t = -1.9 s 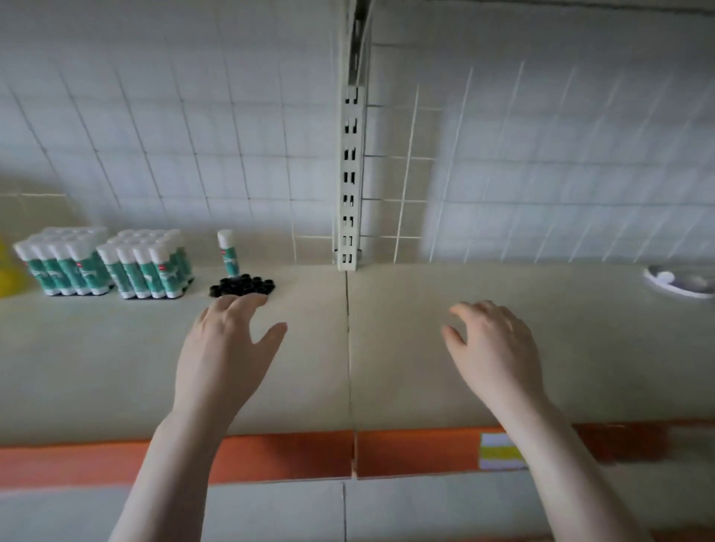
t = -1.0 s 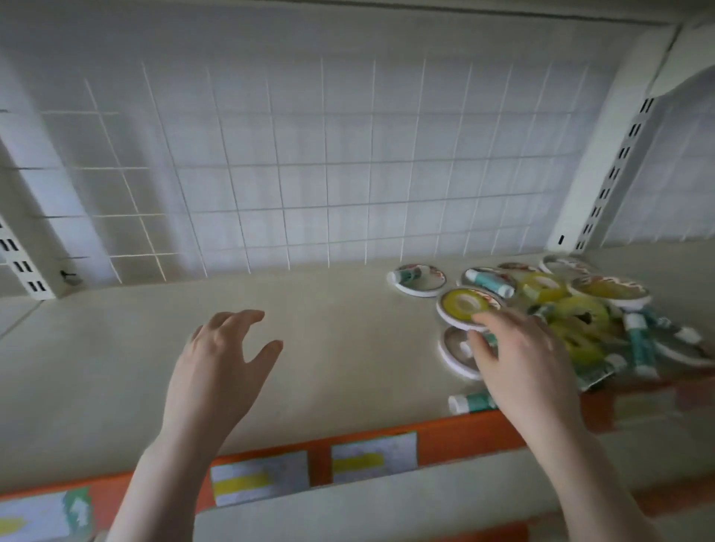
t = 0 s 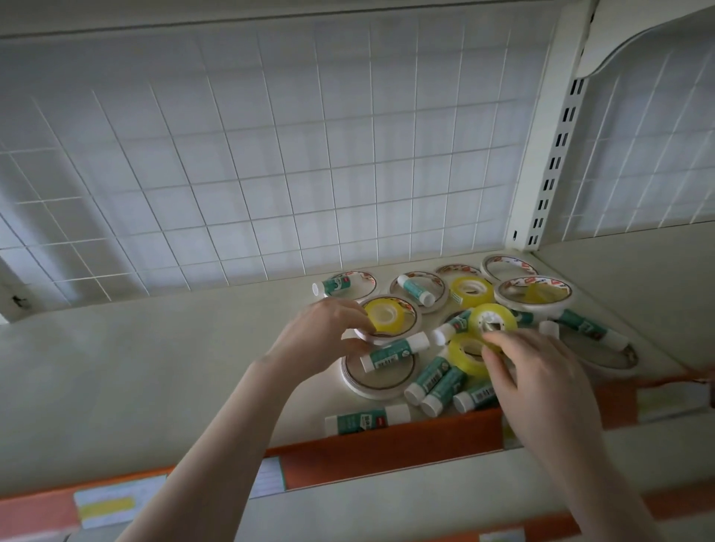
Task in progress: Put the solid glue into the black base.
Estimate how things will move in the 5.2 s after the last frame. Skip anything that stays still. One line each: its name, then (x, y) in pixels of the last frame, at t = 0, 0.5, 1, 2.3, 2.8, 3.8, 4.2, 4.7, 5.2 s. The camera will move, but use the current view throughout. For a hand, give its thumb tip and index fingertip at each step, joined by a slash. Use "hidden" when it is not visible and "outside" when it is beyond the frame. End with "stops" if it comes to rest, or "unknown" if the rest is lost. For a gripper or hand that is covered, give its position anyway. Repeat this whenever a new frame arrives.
white double-sided tape roll: (389, 317) (381, 311) (321, 307) outside outside outside outside outside outside
green and white glue stick: (394, 352) (394, 352) (385, 349) outside outside outside stops
left hand: (371, 345)/(376, 332) (370, 338)/(368, 333) (316, 341)/(317, 335) outside outside outside outside outside outside
right hand: (488, 359)/(491, 339) (460, 348)/(463, 330) (399, 348)/(389, 329) outside outside outside outside outside outside

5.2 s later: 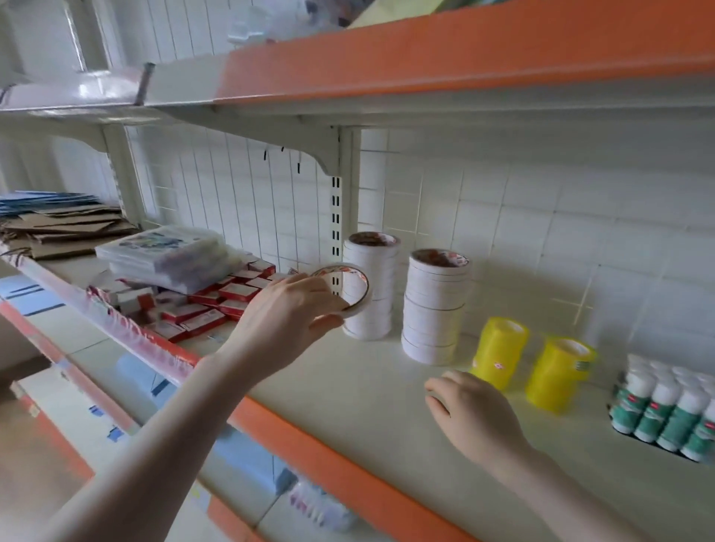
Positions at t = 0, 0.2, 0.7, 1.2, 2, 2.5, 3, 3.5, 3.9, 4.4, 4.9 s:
white double-sided tape roll: (340, 289) (344, 252) (372, 236) stops
left hand: (341, 321)/(342, 311) (339, 277)/(343, 271) (366, 245)/(369, 243) (374, 246)/(379, 242) (380, 245)/(387, 242) (374, 243)/(382, 229) (391, 350)/(392, 328) outside unknown
right hand: (435, 413)/(443, 412) (415, 388)/(420, 391) (390, 360)/(393, 372) (390, 360)/(394, 373) (392, 360)/(394, 375) (398, 372)/(404, 387) (552, 471)/(560, 477) outside unknown

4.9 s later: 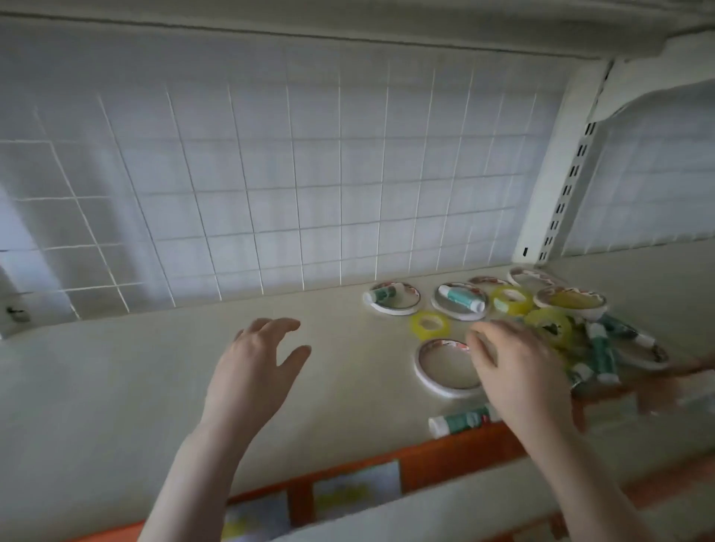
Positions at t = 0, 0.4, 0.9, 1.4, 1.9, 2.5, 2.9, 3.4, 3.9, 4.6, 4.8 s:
green and white glue stick: (383, 294) (383, 294) (387, 281) (392, 267) (313, 308) (250, 346) (74, 423) outside outside outside outside
white double-sided tape roll: (393, 298) (393, 298) (393, 298) (393, 298) (394, 298) (371, 296) (255, 333) outside outside outside outside
left hand: (307, 341)/(298, 316) (382, 285)/(374, 272) (398, 287)/(404, 280) (394, 267)/(397, 261) (316, 285)/(316, 278) (254, 329)/(247, 309) (83, 392)/(75, 370) outside outside outside outside
right hand: (478, 341)/(480, 339) (498, 310)/(495, 306) (496, 313)/(498, 306) (469, 303)/(470, 294) (397, 299)/(407, 306) (378, 297)/(365, 297) (253, 355)/(241, 346) outside outside outside outside

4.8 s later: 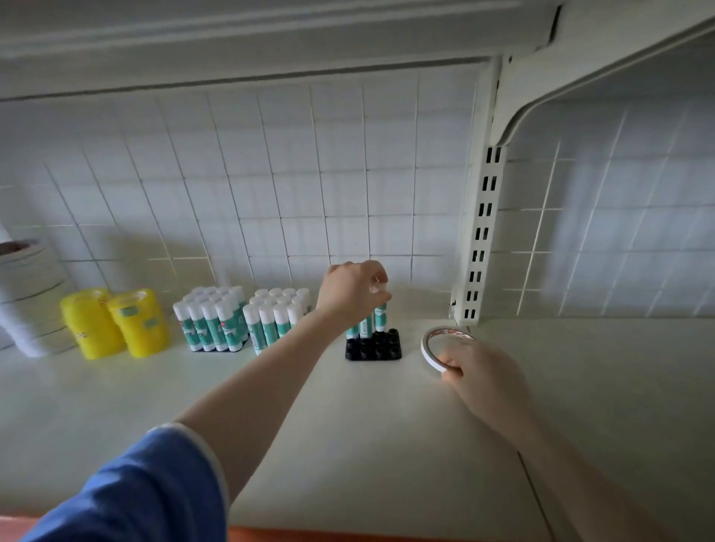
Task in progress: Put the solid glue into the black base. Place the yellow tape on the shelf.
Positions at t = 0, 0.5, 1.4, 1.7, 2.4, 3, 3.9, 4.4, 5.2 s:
white double-sided tape roll: (450, 351) (451, 350) (453, 327) (403, 291) (55, 257) outside outside outside hidden
left hand: (386, 290)/(382, 279) (388, 293)/(383, 285) (386, 283)/(381, 264) (294, 297)/(288, 287) outside outside outside outside (531, 409)/(517, 379)
right hand: (456, 371)/(458, 371) (451, 368)/(456, 368) (452, 344)/(444, 343) (404, 321)/(403, 321) (62, 276)/(58, 274) outside outside (169, 320)/(173, 313) outside

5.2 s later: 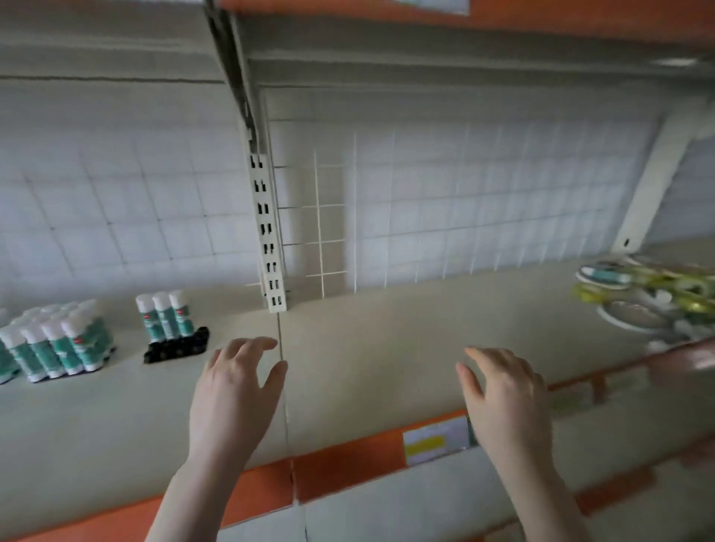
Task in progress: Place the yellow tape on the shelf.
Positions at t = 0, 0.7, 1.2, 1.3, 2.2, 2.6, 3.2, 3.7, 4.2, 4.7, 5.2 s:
small yellow tape roll: (591, 293) (591, 293) (591, 293) (591, 293) (569, 302) (558, 308) (553, 316) (534, 318) (266, 408) outside outside
white double-sided tape roll: (632, 315) (632, 315) (632, 315) (632, 315) (632, 315) (636, 314) (603, 305) (568, 301) (361, 332) (96, 332) outside
left hand: (280, 364)/(272, 343) (488, 301)/(481, 285) (595, 285)/(582, 272) (595, 285)/(582, 273) (578, 311)/(567, 306) (565, 315)/(551, 308) (562, 322)/(545, 307) (563, 321)/(507, 304) (301, 411)/(256, 379) outside outside
right hand: (465, 368)/(470, 354) (653, 304)/(651, 297) (695, 291)/(689, 282) (692, 292)/(687, 283) (648, 312)/(658, 310) (644, 353)/(676, 324) (621, 333)/(641, 324) (591, 324)/(598, 322) (375, 377)/(381, 368) (100, 370)/(102, 367) outside

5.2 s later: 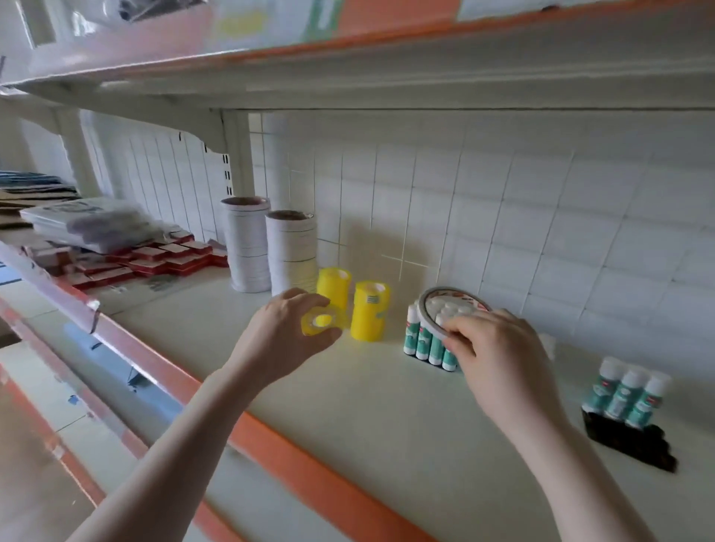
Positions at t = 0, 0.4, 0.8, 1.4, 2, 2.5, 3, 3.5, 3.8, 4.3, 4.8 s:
small yellow tape roll: (322, 321) (313, 267) (333, 264) stops
white double-sided tape roll: (455, 314) (400, 285) (392, 280) (392, 279) (389, 262) (322, 210) (285, 206) stops
left hand: (349, 332)/(331, 305) (324, 274)/(326, 253) (344, 269)/(347, 252) (348, 282)/(346, 254) (337, 278)/(335, 246) (249, 288)/(247, 277) (236, 301)/(236, 290) (235, 301)/(236, 289) (235, 301)/(236, 289) (236, 301)/(237, 288) (289, 319)/(290, 299)
right hand: (450, 337)/(454, 344) (393, 312)/(390, 312) (385, 301)/(381, 304) (385, 300)/(383, 301) (386, 291)/(381, 285) (322, 228)/(320, 229) (286, 211)/(284, 212) (284, 214)/(280, 213) (283, 216)/(279, 214) (311, 214)/(311, 210) (421, 351)/(433, 343)

